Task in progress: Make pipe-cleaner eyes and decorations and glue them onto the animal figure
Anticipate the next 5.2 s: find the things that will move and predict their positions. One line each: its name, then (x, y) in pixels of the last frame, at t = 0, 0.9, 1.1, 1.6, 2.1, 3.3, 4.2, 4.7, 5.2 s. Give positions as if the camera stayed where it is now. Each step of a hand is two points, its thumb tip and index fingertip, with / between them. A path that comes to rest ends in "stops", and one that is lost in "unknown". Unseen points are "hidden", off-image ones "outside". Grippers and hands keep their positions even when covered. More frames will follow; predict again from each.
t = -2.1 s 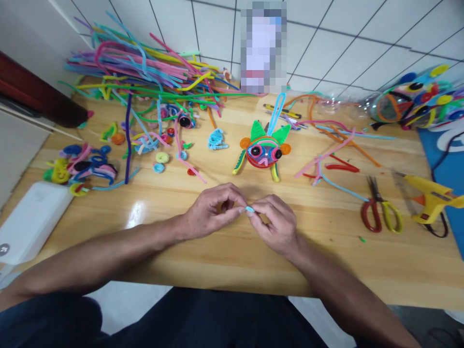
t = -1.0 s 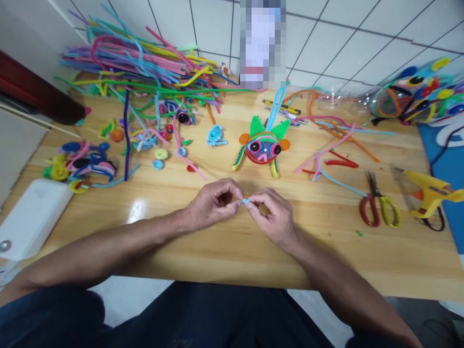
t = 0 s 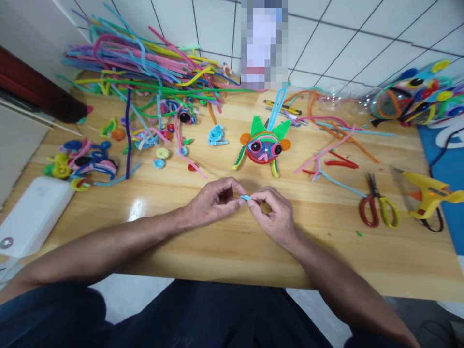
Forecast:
light blue pipe-cleaner coil: (245, 197) (247, 198) (247, 197) (245, 191) (243, 195) (255, 194) (237, 216) stops
left hand: (245, 201)/(242, 197) (244, 199)/(242, 200) (244, 199)/(242, 200) (244, 194)/(238, 196) (242, 198)/(237, 200) (246, 211)/(248, 200) (245, 195)/(243, 179) (229, 174)/(218, 160) unknown
right hand: (250, 198)/(250, 205) (249, 199)/(249, 204) (248, 199)/(249, 205) (259, 191)/(255, 198) (254, 195)/(254, 202) (261, 199)/(261, 207) (333, 220)/(326, 230) (395, 237)/(383, 247) (348, 247)/(350, 238)

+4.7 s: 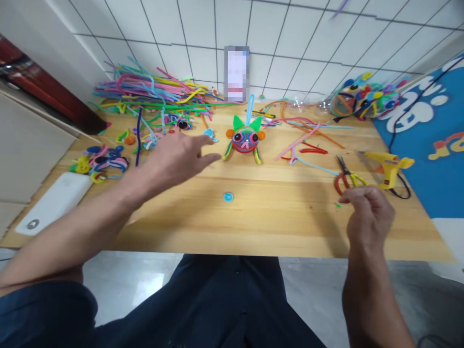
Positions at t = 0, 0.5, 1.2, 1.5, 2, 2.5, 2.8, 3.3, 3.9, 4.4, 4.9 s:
light blue pipe cleaner: (316, 167) (316, 167) (305, 161) (322, 150) (283, 210) (278, 203) (270, 198) (265, 188) (261, 172) (246, 178) (261, 185)
right hand: (351, 189)/(345, 200) (315, 200)/(316, 193) (310, 161)/(306, 163) (324, 154)/(319, 153) (274, 208)/(277, 216) (274, 201)/(273, 207) (267, 196)/(266, 203) (259, 187)/(258, 193) (251, 167)/(252, 173) (242, 163)/(245, 169) (249, 169)/(251, 174)

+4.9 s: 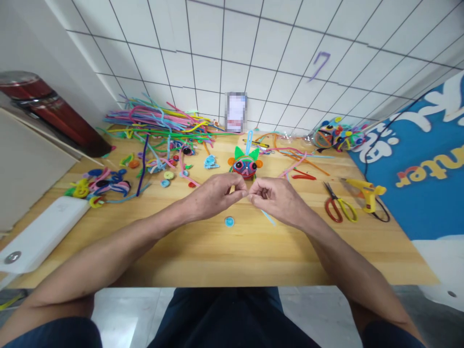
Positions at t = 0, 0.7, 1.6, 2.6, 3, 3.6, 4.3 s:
light blue pipe cleaner: (264, 212) (263, 203) (251, 200) (261, 206) (246, 201) (251, 201) (254, 200)
left hand: (245, 190)/(241, 195) (249, 178)/(243, 182) stops
right hand: (252, 196)/(254, 201) (249, 182)/(255, 188) (245, 181)/(250, 187) (247, 182)/(250, 188) (243, 180)/(247, 187) stops

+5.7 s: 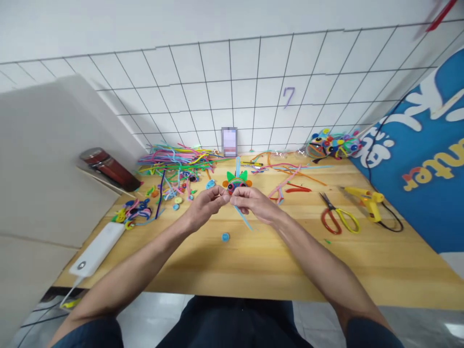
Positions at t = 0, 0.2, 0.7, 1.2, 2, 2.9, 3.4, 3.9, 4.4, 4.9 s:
light blue pipe cleaner: (242, 216) (235, 212) (246, 207) (246, 205) (239, 199) (239, 194) (232, 186) (234, 187) (235, 183) (233, 183)
left hand: (234, 198)/(226, 201) (234, 187)/(229, 195) (237, 189)/(232, 193) (236, 193)/(233, 196) (230, 185)/(229, 189) (230, 181)/(230, 186) (232, 184)/(231, 188) (233, 187)/(232, 191) (234, 183)/(234, 187) (232, 181)/(231, 186)
right hand: (228, 200)/(235, 204) (231, 195)/(238, 199) (234, 193)/(240, 198) (233, 194)/(241, 198) (230, 188)/(238, 194) (231, 186)/(235, 188) (238, 187)/(237, 190) (239, 188)/(238, 191) (239, 185)/(237, 188) (238, 184)/(236, 186)

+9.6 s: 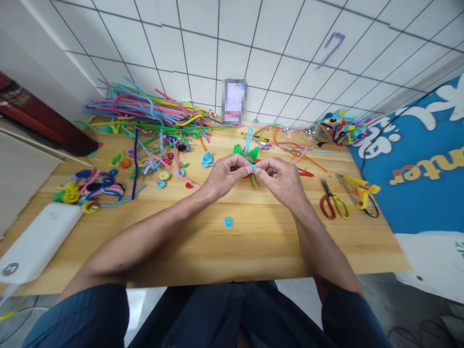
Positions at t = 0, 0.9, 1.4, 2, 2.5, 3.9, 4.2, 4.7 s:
right hand: (256, 169)/(254, 172) (255, 164)/(250, 165) (253, 166)/(249, 165) (252, 166)/(249, 161) (250, 167)/(251, 165) (254, 165)/(253, 164) (252, 168)/(250, 167) (259, 161)/(255, 160)

